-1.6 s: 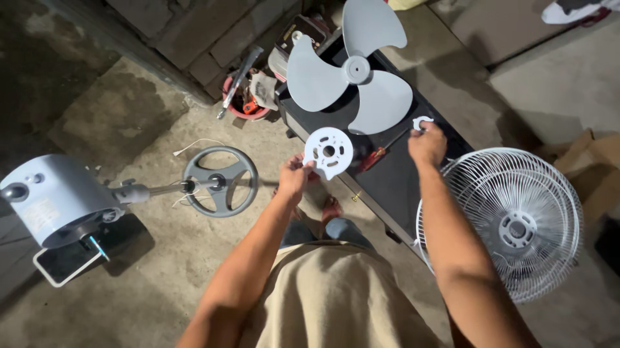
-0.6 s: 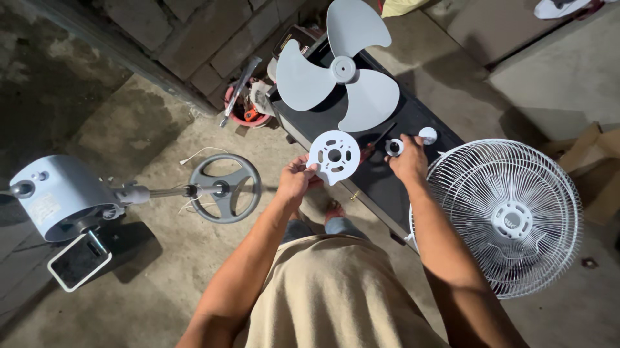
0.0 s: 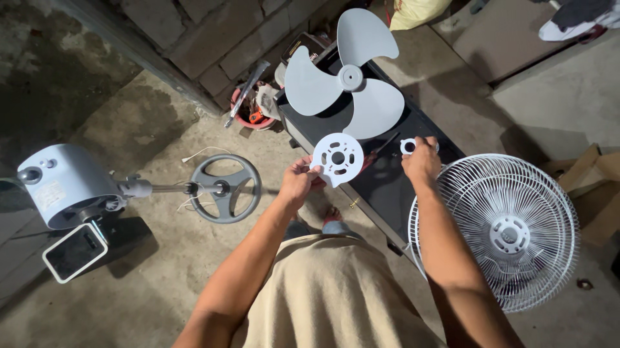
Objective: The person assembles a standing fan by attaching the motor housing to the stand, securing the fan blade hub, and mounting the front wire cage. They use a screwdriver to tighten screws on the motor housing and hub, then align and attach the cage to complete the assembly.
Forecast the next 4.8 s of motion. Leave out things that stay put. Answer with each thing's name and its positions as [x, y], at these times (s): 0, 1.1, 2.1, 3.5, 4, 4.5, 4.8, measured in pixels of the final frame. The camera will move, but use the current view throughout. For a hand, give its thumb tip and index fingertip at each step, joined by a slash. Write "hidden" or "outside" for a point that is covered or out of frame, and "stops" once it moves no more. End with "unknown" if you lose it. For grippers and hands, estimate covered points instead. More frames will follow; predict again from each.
white round slotted motor cover plate: [338, 158] [337, 154] [331, 138] [329, 136] [327, 137] [325, 138] [324, 134]
left hand: [319, 166]/[320, 159] [323, 171]/[323, 164] [320, 160]/[316, 152] [320, 157]/[314, 148] [316, 158]/[311, 147] [319, 159]/[310, 143] [326, 156]/[313, 128]
right hand: [405, 157]/[415, 142] [400, 158]/[400, 156] [345, 144]/[348, 140] [345, 136]/[351, 134] [343, 138]/[352, 135] [340, 139]/[347, 137] [338, 137]/[339, 133]

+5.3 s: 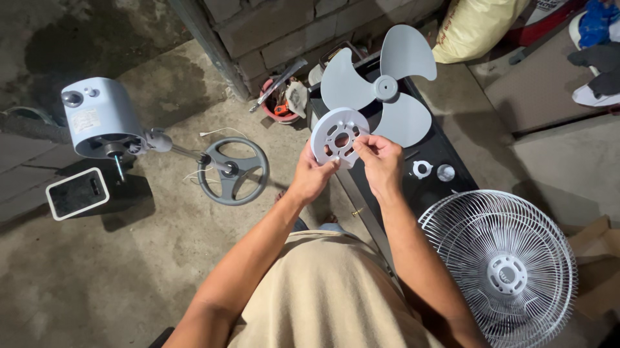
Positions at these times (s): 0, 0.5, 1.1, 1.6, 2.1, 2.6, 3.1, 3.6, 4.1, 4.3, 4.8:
left hand: [338, 161]/[331, 132] [336, 166]/[334, 139] [333, 168]/[335, 137] [340, 160]/[336, 126] [344, 160]/[340, 129] [345, 158]/[342, 128] [349, 150]/[350, 136] [348, 148]/[349, 133] [345, 152]/[347, 148] [344, 154]/[349, 144] [340, 160]/[350, 144]
right hand: [356, 144]/[356, 141] [353, 146]/[355, 144] [353, 152]/[354, 148] [356, 143]/[359, 138] [361, 141]/[362, 133] [363, 136]/[364, 132] [361, 140]/[361, 135] [364, 137]/[367, 133] [360, 140]/[362, 134] stops

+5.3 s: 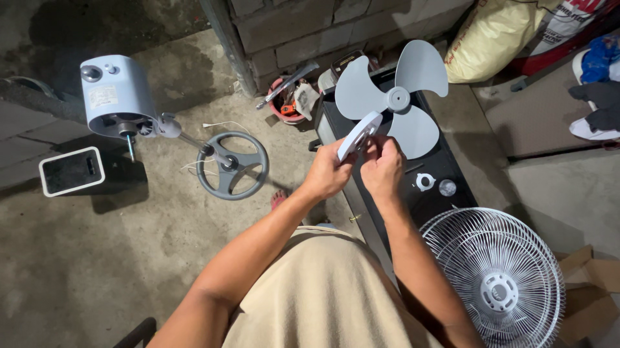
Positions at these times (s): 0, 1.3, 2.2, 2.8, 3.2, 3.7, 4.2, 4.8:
white round slotted motor cover plate: [359, 137] [364, 141] [354, 144] [352, 136] [352, 133] [348, 134] [348, 131] [341, 127]
red-handled screwdriver: hidden hidden [388, 180] [413, 156] [405, 150] [393, 145] [394, 132] [394, 128]
left hand: [354, 159]/[362, 145] [360, 163]/[367, 148] [351, 160]/[354, 138] [351, 154]/[356, 132] [352, 152]/[356, 132] [350, 151]/[354, 135] [349, 148]/[353, 132] [343, 146]/[347, 127]
right hand: [371, 142]/[373, 139] [383, 141]/[379, 151] [397, 183]/[391, 171] [415, 162]/[449, 153] [405, 155]/[434, 146] [390, 150]/[409, 140] [384, 128]/[401, 122] [395, 124]/[412, 119]

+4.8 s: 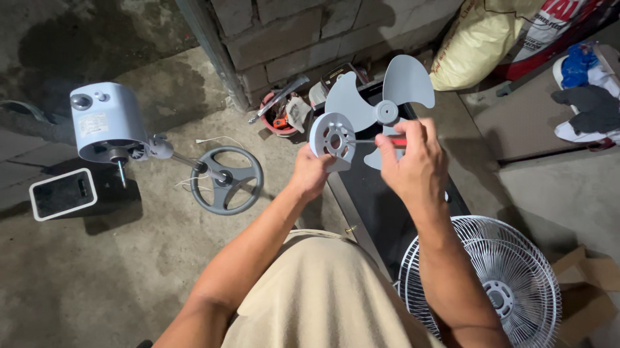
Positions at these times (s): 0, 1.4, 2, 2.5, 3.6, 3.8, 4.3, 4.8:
white round slotted motor cover plate: [332, 140] [320, 142] [317, 140] [301, 153] [118, 207] [108, 210] [109, 179] [107, 157]
red-handled screwdriver: [382, 141] [370, 145] [369, 148] [350, 159] [176, 200] [150, 197] [148, 164] [151, 145]
left hand: [335, 158]/[338, 140] [321, 159]/[324, 140] [319, 160]/[321, 137] [305, 172]/[302, 151] [117, 220]/[119, 202] [104, 223]/[106, 204] [98, 195]/[84, 182] [79, 173]/[61, 160]
right hand: [383, 137]/[398, 132] [381, 144]/[391, 133] [378, 141]/[390, 134] [359, 159]/[372, 146] [164, 215]/[170, 207] [131, 214]/[143, 202] [132, 179]/[138, 170] [136, 158]/[143, 148]

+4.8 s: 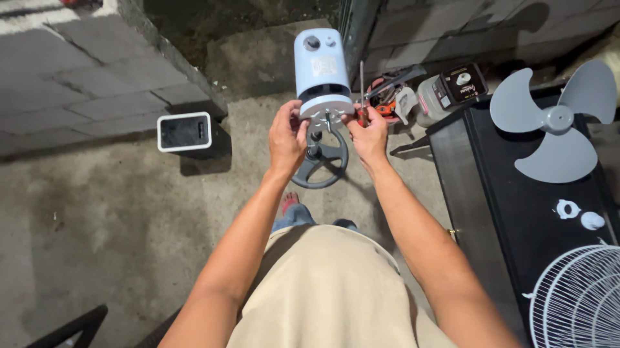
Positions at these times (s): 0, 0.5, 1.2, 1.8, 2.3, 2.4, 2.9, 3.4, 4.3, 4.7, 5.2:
white round slotted motor cover plate: [326, 110] [327, 96] [328, 95] [328, 92] [331, 89] [331, 88] [332, 83] [329, 84] [333, 85] stops
red-handled screwdriver: [362, 108] [365, 96] [364, 97] [362, 94] [362, 93] [361, 92] [361, 87] [357, 85] [364, 86] [365, 93] [347, 132]
fan stand with pale blue motor housing: [322, 66] [322, 66] [322, 66] [322, 66] [322, 66] [322, 66] [330, 55] [325, 56] [329, 56] stops
left hand: [306, 121]/[299, 103] [309, 101]/[301, 88] [308, 97]/[303, 81] [309, 95]/[306, 78] [317, 102]/[329, 27] [317, 103]/[335, 26] [320, 92]/[340, 37] [317, 100]/[338, 38] [320, 107]/[341, 41] [317, 96]/[342, 41] [319, 96]/[342, 40]
right hand: [343, 118]/[350, 110] [345, 103]/[353, 94] [347, 98]/[354, 91] [344, 98]/[355, 88] [344, 98]/[353, 90] [344, 97]/[353, 91] [343, 93]/[352, 87] [341, 91]/[349, 89] [344, 92]/[350, 88] [349, 98]/[353, 102] [344, 139]/[351, 130]

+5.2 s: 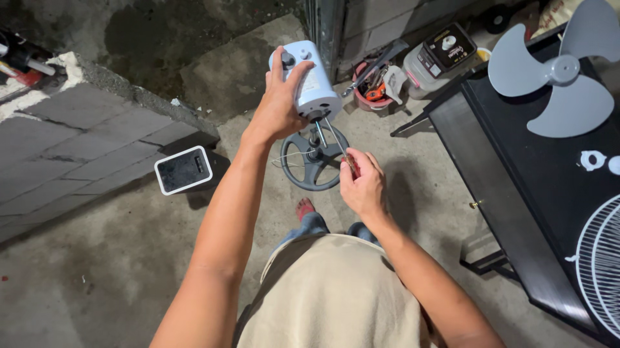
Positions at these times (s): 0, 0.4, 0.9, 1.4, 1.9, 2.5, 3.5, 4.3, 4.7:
left hand: [306, 125]/[314, 64] [306, 125]/[313, 66] [307, 125]/[314, 65] [303, 124]/[317, 60] [302, 119]/[324, 83] [307, 117]/[330, 82] [332, 124]/[322, 63] [310, 113]/[314, 67] [310, 112]/[316, 67]
right hand: [345, 163]/[349, 151] [345, 160]/[349, 149] [345, 160]/[349, 149] [344, 161]/[348, 151] [342, 160]/[345, 151] [345, 156]/[351, 143] [348, 156]/[350, 147] [361, 147]/[360, 144] [352, 151]/[348, 151]

